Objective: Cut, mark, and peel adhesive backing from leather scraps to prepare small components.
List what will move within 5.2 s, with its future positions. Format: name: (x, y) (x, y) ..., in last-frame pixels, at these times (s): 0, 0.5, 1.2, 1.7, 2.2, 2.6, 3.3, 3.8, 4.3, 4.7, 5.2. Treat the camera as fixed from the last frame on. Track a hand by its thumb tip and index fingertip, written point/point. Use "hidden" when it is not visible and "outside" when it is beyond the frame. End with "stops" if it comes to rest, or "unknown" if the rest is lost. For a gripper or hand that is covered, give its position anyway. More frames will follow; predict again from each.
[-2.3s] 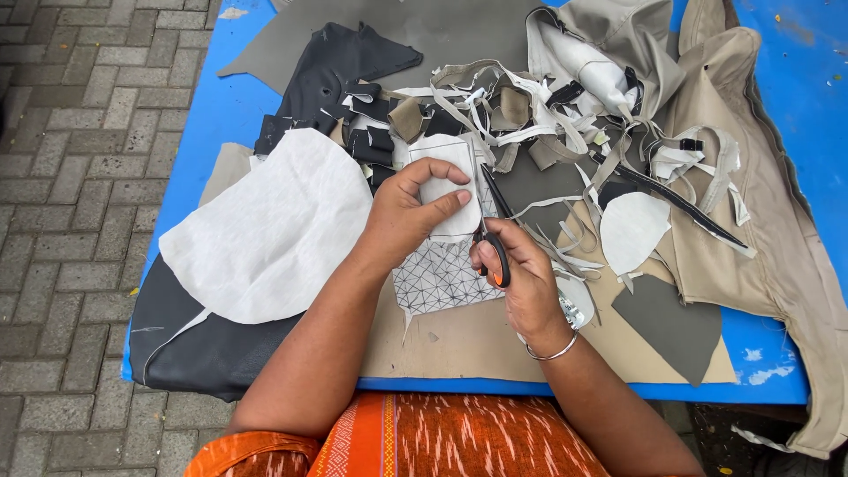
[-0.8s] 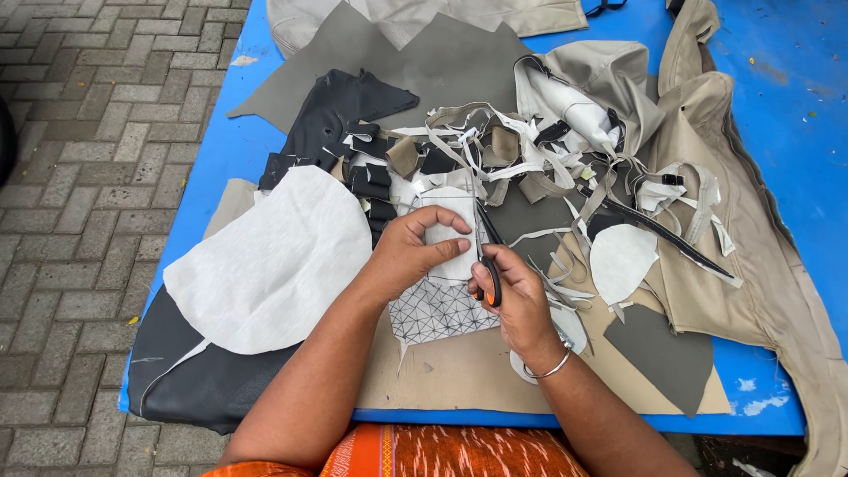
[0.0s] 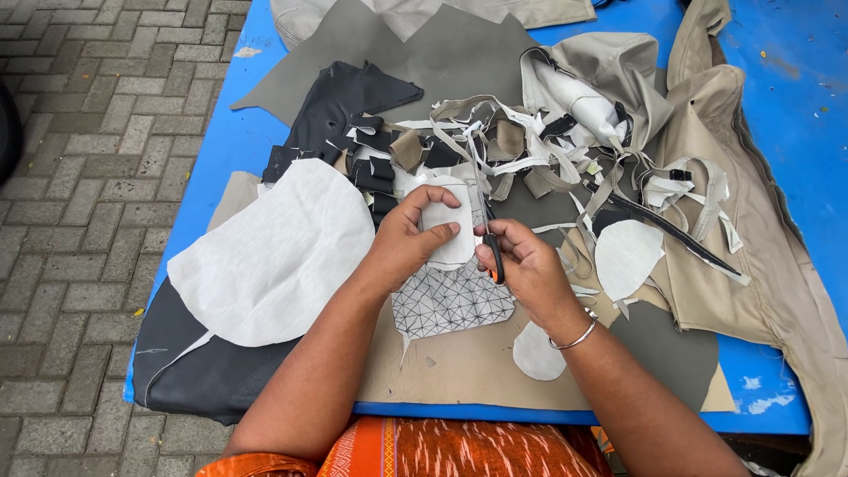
black and orange scissors: (488, 232) (494, 222) (480, 239) (476, 242) (473, 241) (476, 239) (482, 236) (498, 226) (497, 217) (486, 230) (463, 243)
small white leather piece: (449, 223) (437, 198) (433, 204) (427, 203) (431, 208) (437, 213) (444, 225) (452, 241) (459, 226) (424, 193) (416, 187)
left hand: (457, 228)/(457, 202) (436, 198)/(425, 178) (437, 199)/(424, 186) (435, 198)/(422, 184) (443, 207)/(431, 188) (449, 212)/(438, 191) (459, 228)/(450, 203) (451, 229)/(445, 198) (460, 237)/(466, 206) (423, 190)/(396, 157) (434, 197)/(417, 172)
right hand: (479, 246)/(478, 227) (496, 238)/(486, 223) (485, 247)/(475, 236) (477, 252)/(471, 238) (475, 254)/(468, 239) (478, 253)/(471, 238) (484, 249)/(479, 235) (487, 246)/(491, 215) (494, 231)/(490, 216) (486, 243)/(475, 226) (472, 262)/(452, 243)

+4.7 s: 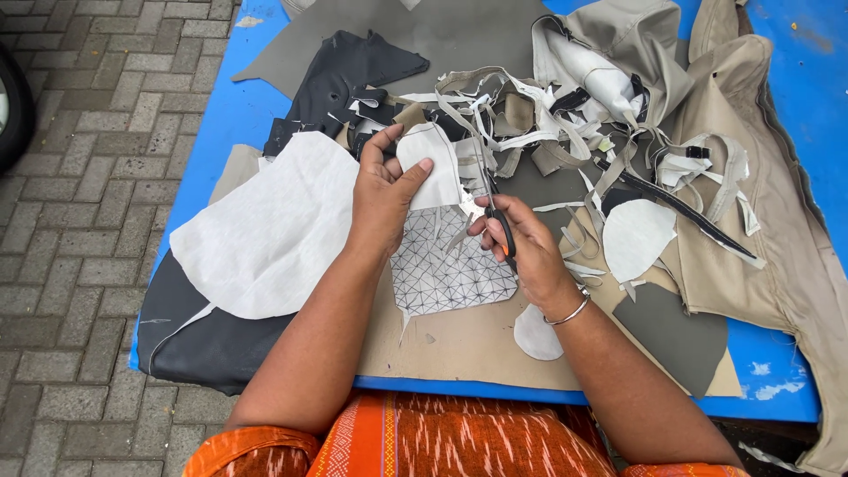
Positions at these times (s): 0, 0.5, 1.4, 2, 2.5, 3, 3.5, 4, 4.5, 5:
black and orange scissors: (492, 205) (468, 218) (470, 218) (472, 216) (476, 216) (482, 214) (483, 215) (487, 211) (495, 205) (499, 203)
small white leather piece: (429, 166) (420, 159) (421, 155) (429, 161) (438, 166) (447, 173) (451, 177) (456, 186) (465, 198) (462, 202)
left hand: (428, 162)/(401, 128) (438, 169)/(421, 143) (440, 168)/(415, 129) (446, 174)/(426, 134) (452, 180)/(435, 142) (464, 190)/(449, 150) (465, 194)/(451, 149) (475, 203)/(463, 157) (483, 220)/(479, 171) (469, 197)/(476, 173)
right hand: (492, 218)/(481, 201) (477, 237)/(457, 219) (476, 234)/(463, 220) (477, 233)/(465, 219) (480, 232)/(468, 218) (484, 230)/(474, 216) (486, 229)/(479, 215) (489, 227)/(482, 214) (497, 220)/(489, 209) (499, 217)/(489, 203)

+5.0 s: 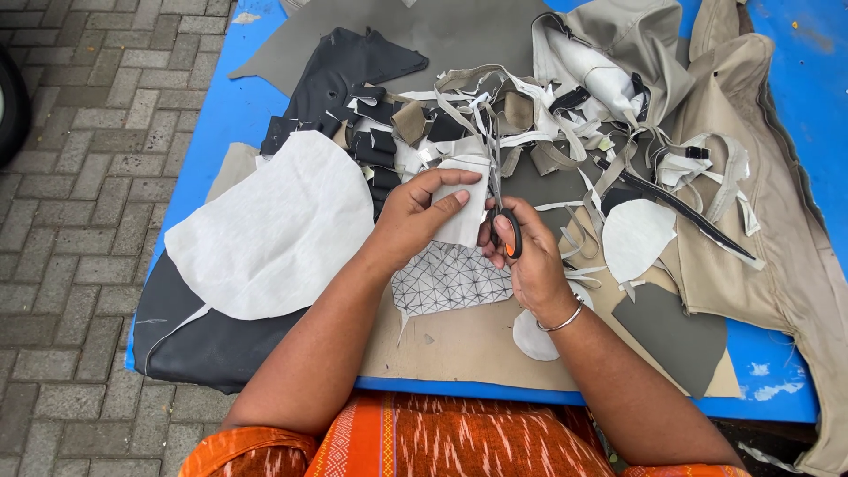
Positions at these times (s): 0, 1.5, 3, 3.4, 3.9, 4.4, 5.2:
black and orange scissors: (498, 203) (487, 226) (496, 224) (518, 205) (534, 201) (534, 247) (507, 233)
small white leather piece: (461, 201) (430, 218) (443, 234) (451, 182) (433, 159) (469, 172) (455, 257)
left hand: (468, 196)/(475, 172) (443, 207)/(458, 199) (457, 237)/(473, 230) (446, 192)/(428, 134) (422, 160)/(419, 143) (459, 186)/(460, 150) (448, 259)/(451, 241)
right hand: (498, 216)/(487, 203) (496, 237)/(484, 219) (493, 238)/(486, 219) (498, 215)/(506, 190) (533, 212)/(528, 191) (527, 239)/(520, 214) (479, 206)/(484, 159)

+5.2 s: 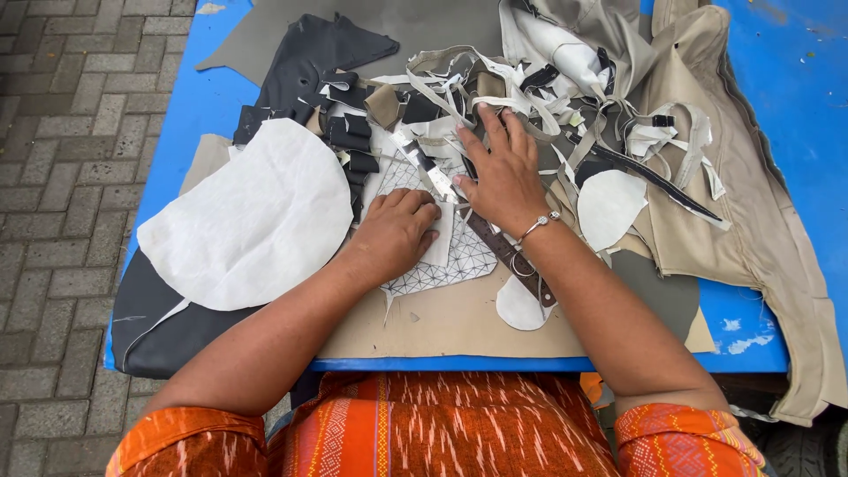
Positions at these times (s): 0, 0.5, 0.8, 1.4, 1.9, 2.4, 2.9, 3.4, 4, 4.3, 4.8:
black and orange scissors: (482, 172) (461, 159) (461, 159) (461, 159) (461, 159) (461, 159) (485, 154) (500, 152) (487, 95) (431, 123) (365, 129)
small white leather piece: (439, 233) (439, 234) (438, 236) (435, 212) (430, 210) (429, 212) (429, 215) (426, 185) (421, 164) (411, 110) (399, 123)
small glue tube: hidden hidden (519, 71) (543, 24) (513, 45) (458, 177) (493, 208) (493, 208) (493, 208) (493, 208) hidden
tangle of leather strips: (484, 103) (477, 111) (488, 108) (501, 97) (505, 130) (494, 134) (517, 113) (510, 106) stops
left hand: (432, 236)/(434, 218) (434, 237)/(433, 217) (433, 237)/(433, 217) (437, 234)/(432, 196) (429, 230)/(424, 198) (420, 232)/(422, 201) (422, 225)/(431, 192) (414, 198)/(423, 168) (416, 183)/(423, 163) (404, 136)/(406, 110) (397, 146)/(387, 118)
right hand: (459, 181)/(462, 134) (466, 149)/(462, 146) (529, 76)/(532, 67) (542, 47)/(562, 36) (535, 72)/(537, 64) (489, 189)/(482, 177) (536, 165)/(532, 152) (540, 177)/(539, 146) (529, 161)/(510, 133) (480, 181)/(468, 158) (447, 215)/(439, 188)

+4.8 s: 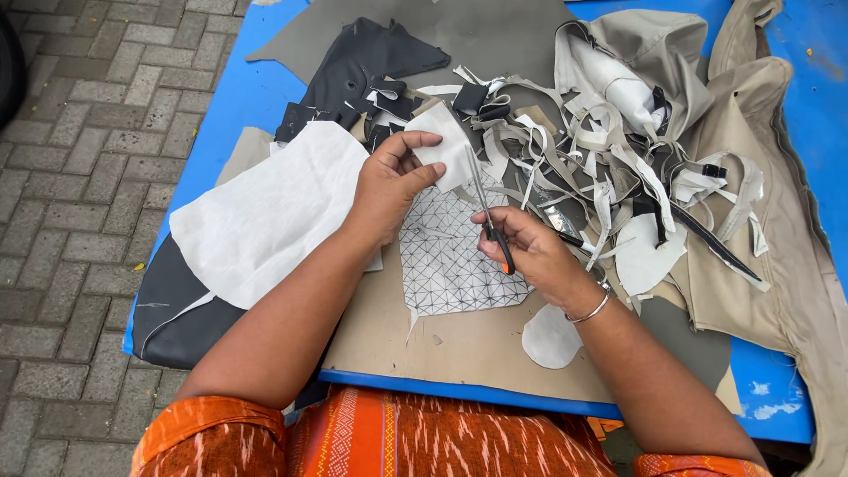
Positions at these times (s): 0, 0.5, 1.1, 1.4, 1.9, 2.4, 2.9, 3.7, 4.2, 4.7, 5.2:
black and orange scissors: (489, 223) (490, 223) (487, 222) (487, 223) (487, 222) (489, 222) (492, 219) (497, 218) (577, 182) (566, 199) (577, 193)
small white leather piece: (445, 146) (457, 153) (459, 153) (465, 164) (468, 172) (471, 187) (477, 213) (474, 224) (470, 232) (465, 235) (467, 239)
small glue tube: (548, 258) (548, 258) (548, 258) (548, 258) (548, 258) (548, 258) (548, 258) (548, 258) (548, 258) (548, 258) (546, 210)
left hand: (440, 169)/(433, 140) (450, 173)/(442, 142) (450, 178)/(440, 153) (459, 187)/(451, 161) (462, 196)/(457, 170) (470, 209)/(469, 184) (477, 229)/(480, 206) (475, 240)/(480, 216) (464, 243)/(474, 225) (458, 238)/(476, 210) (458, 254)/(465, 236)
right hand: (483, 246)/(477, 216) (489, 240)/(476, 219) (491, 237)/(481, 220) (490, 238)/(481, 221) (489, 237)/(481, 220) (488, 237)/(484, 220) (492, 234)/(487, 219) (497, 227)/(495, 212) (588, 198)/(585, 177) (567, 216)/(575, 180) (543, 224)/(542, 209)

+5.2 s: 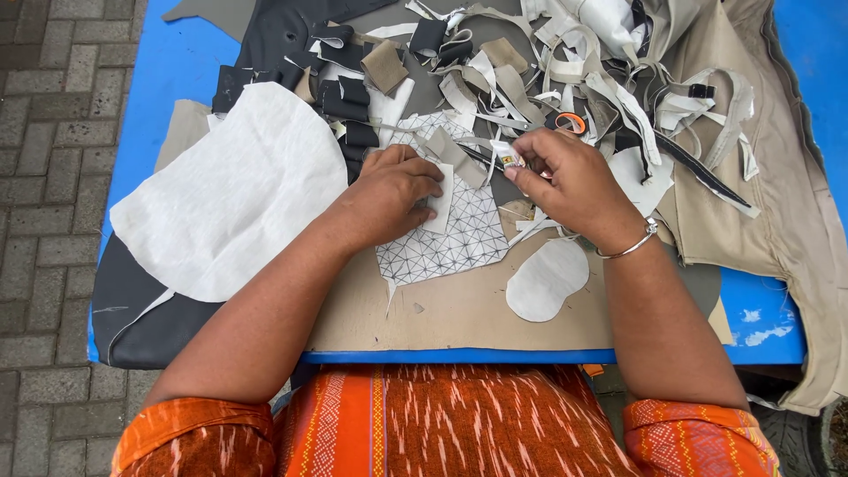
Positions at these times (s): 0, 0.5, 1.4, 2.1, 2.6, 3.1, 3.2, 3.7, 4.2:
small white leather piece: (439, 197) (452, 210) (449, 218) (451, 212) stops
small glue tube: (507, 156) (493, 148) (487, 164) (480, 163) (474, 167) (474, 169) (471, 169) (468, 174) (471, 179)
left hand: (431, 215)/(436, 194) (439, 226)/(450, 209) stops
right hand: (515, 172)/(513, 155) (484, 152)/(497, 139) (472, 168)/(469, 158) (463, 169)/(464, 162) (463, 179)/(465, 171) stops

